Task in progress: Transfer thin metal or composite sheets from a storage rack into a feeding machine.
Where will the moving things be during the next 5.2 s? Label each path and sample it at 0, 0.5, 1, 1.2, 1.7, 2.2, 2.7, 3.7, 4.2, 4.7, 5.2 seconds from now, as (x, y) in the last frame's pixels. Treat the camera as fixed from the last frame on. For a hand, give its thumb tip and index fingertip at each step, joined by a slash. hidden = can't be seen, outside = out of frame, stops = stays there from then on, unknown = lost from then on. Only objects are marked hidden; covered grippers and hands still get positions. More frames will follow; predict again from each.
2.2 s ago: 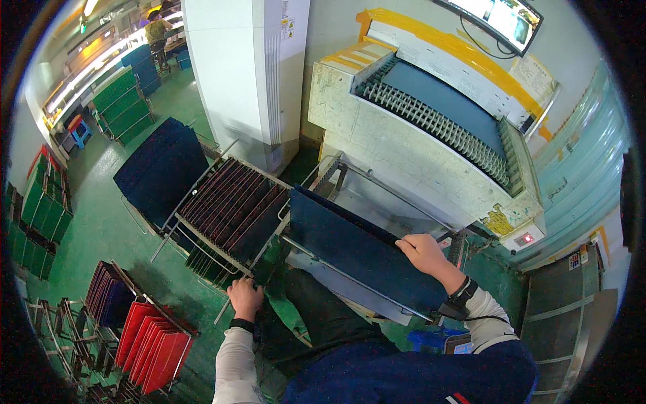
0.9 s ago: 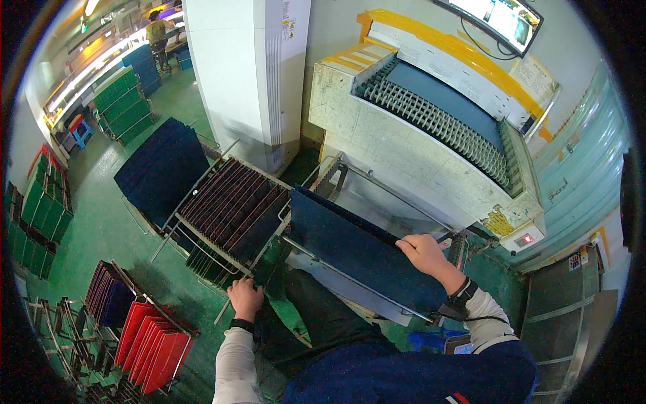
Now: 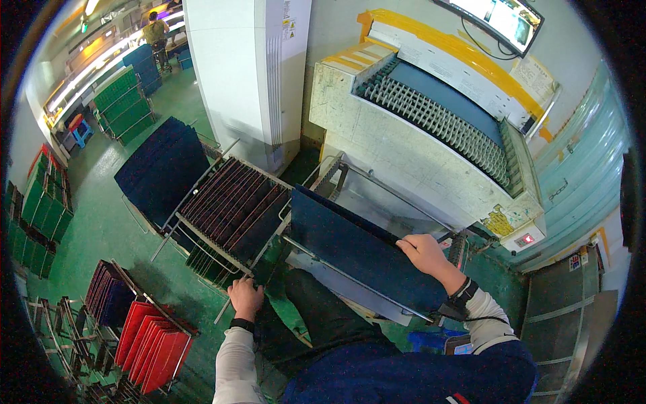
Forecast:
blue sheet: (358, 223) (358, 223) (358, 223) (356, 229) (379, 218) (453, 135) (450, 124) (445, 125) (446, 125) (447, 125) (444, 118)
right hand: (399, 243)/(405, 249) (399, 244)/(405, 249) (397, 247)/(402, 248) (393, 257)/(400, 257) (406, 230)/(411, 227) (506, 150)/(501, 154) (468, 165)/(468, 165) (449, 156)/(443, 159) (449, 154)/(443, 157) (449, 153)/(445, 156) (455, 153)/(447, 155)

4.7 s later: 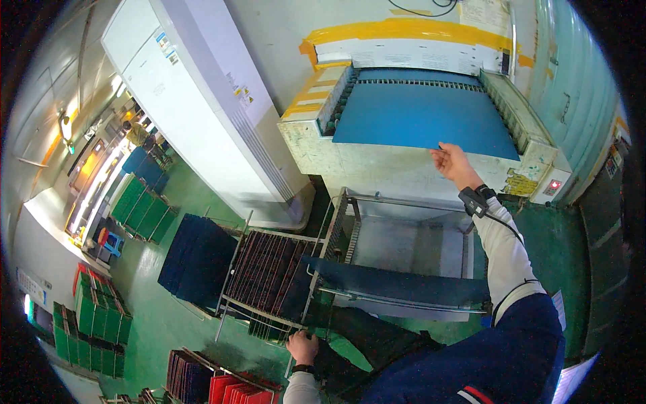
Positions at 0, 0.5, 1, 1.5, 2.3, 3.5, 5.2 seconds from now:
blue sheet: (424, 116) (407, 117) stops
right hand: (440, 142)/(437, 146) (446, 138)/(440, 144) (422, 209)/(418, 222) (418, 282)/(426, 271) (421, 278)/(426, 268) (420, 269)/(423, 256) (418, 269)/(423, 255)

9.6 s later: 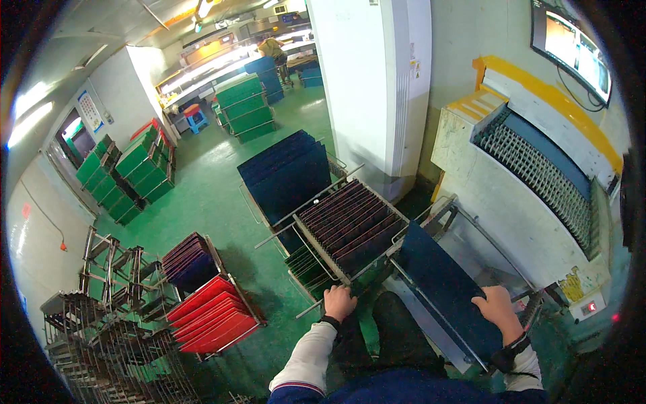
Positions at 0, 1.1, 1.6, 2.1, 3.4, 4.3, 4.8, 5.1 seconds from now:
blue sheet: (447, 290) (546, 195) (548, 196) (541, 188) (546, 177) (541, 170) stops
left hand: (354, 298)/(348, 293) (354, 298)/(348, 293) (351, 298)/(345, 292) (349, 297)/(343, 293) (349, 299)/(343, 296) (408, 289)/(394, 291) (402, 291)/(406, 301) (403, 295)/(407, 301)
right hand: (473, 301)/(482, 296) (588, 227)/(585, 225) (551, 228)/(551, 228) (538, 215)/(535, 216) (541, 198)/(531, 201) (483, 228)/(480, 235) (470, 220)/(475, 229) (472, 221)/(475, 228)

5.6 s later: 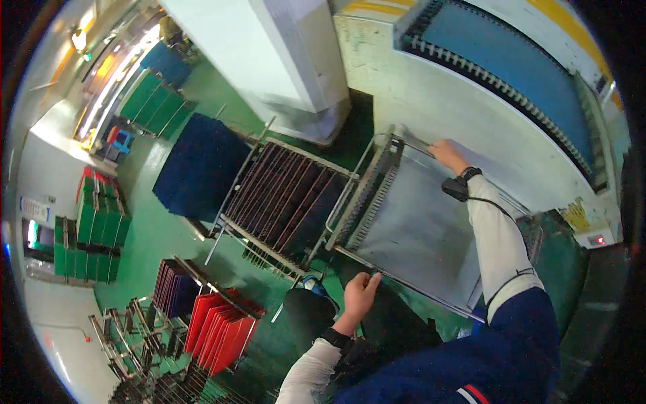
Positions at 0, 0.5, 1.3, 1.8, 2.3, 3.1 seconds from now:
slotted metal rack: (429, 224) (431, 222) (434, 227) (443, 240) (448, 238) (252, 372)
left hand: (378, 275)/(370, 285) (369, 270)/(378, 283) (342, 238)/(339, 244) (355, 206)/(348, 210) (385, 221)/(380, 228) outside
right hand: (429, 149)/(431, 151) (435, 146)/(429, 145) (467, 168)/(468, 169) (517, 274)/(523, 256) (481, 210)/(487, 198) (366, 179)/(356, 173)

